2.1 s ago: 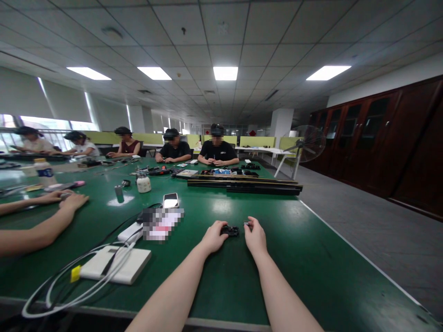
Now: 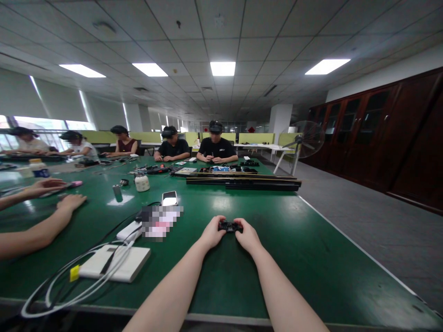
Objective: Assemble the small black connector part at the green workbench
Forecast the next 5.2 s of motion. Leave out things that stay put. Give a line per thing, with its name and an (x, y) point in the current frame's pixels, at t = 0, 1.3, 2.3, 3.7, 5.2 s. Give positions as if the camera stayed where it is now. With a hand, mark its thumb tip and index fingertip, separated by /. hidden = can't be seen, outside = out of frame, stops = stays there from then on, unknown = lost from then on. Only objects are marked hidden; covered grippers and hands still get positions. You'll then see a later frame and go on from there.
small silver metal insert: hidden (230, 230) (234, 224) (244, 218) hidden
right hand: (239, 233)/(233, 222) (233, 233)/(231, 227) (234, 227)/(232, 223) (245, 220)/(244, 213) (232, 227)/(230, 223)

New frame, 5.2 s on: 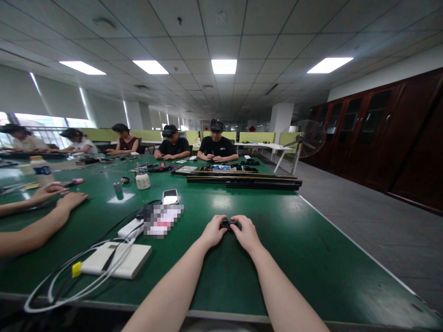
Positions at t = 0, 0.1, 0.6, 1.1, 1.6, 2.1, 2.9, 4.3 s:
right hand: (233, 225)/(230, 221) (233, 226)/(230, 221) (235, 231)/(230, 224) (241, 230)/(235, 217) (240, 229)/(235, 217) (239, 227)/(234, 217) (232, 227)/(231, 220) (238, 221)/(236, 216)

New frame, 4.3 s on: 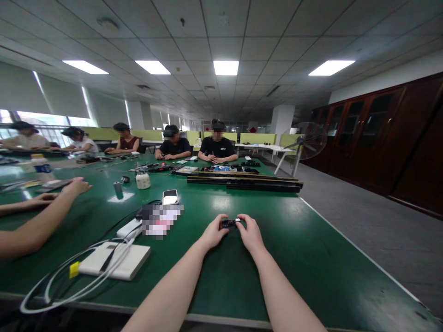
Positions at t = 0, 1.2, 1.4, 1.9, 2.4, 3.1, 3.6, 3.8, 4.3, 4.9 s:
small silver metal insert: (237, 219) (250, 215) (249, 214) (235, 216) (234, 228) stops
right hand: (239, 222)/(237, 217) (249, 217)/(249, 211) (249, 215)/(249, 210) (235, 219)/(233, 214) (235, 231)/(231, 226) (236, 232)/(234, 226) (238, 231)/(239, 222) (237, 232)/(239, 223) (237, 233)/(238, 224) (239, 236)/(237, 224)

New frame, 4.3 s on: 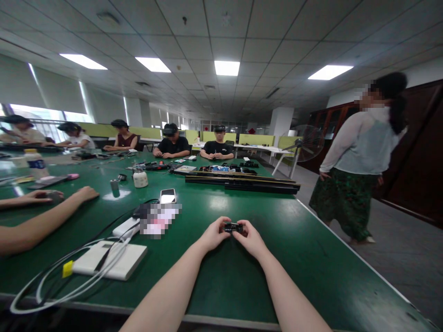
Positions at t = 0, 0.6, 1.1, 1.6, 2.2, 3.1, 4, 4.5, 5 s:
small silver metal insert: (234, 228) (232, 230) hidden hidden hidden (246, 222) (248, 221) (248, 222) hidden
right hand: (235, 233)/(236, 224) (236, 236)/(235, 225) (234, 239)/(232, 232) (234, 236)/(232, 232) (237, 228)/(236, 224) (244, 222)/(243, 217) (246, 221)/(245, 216) (244, 221)/(245, 217) (236, 231)/(234, 226)

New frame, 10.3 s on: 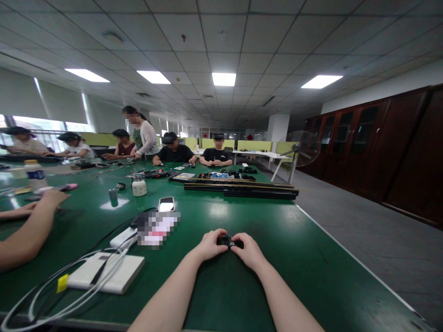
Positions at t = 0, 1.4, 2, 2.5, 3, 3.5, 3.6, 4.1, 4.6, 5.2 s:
small silver metal insert: (232, 243) (239, 231) (242, 229) (245, 227) (246, 226) (233, 236) (232, 236) (231, 234) (230, 235) (231, 242)
right hand: (234, 247)/(232, 242) (240, 235)/(240, 227) (242, 232)/(243, 224) (245, 230)/(245, 222) (245, 229)/(245, 223) (233, 241)/(232, 236) (232, 241)/(232, 236) (234, 236)/(233, 232) (233, 238)/(231, 233) (232, 246)/(230, 241)

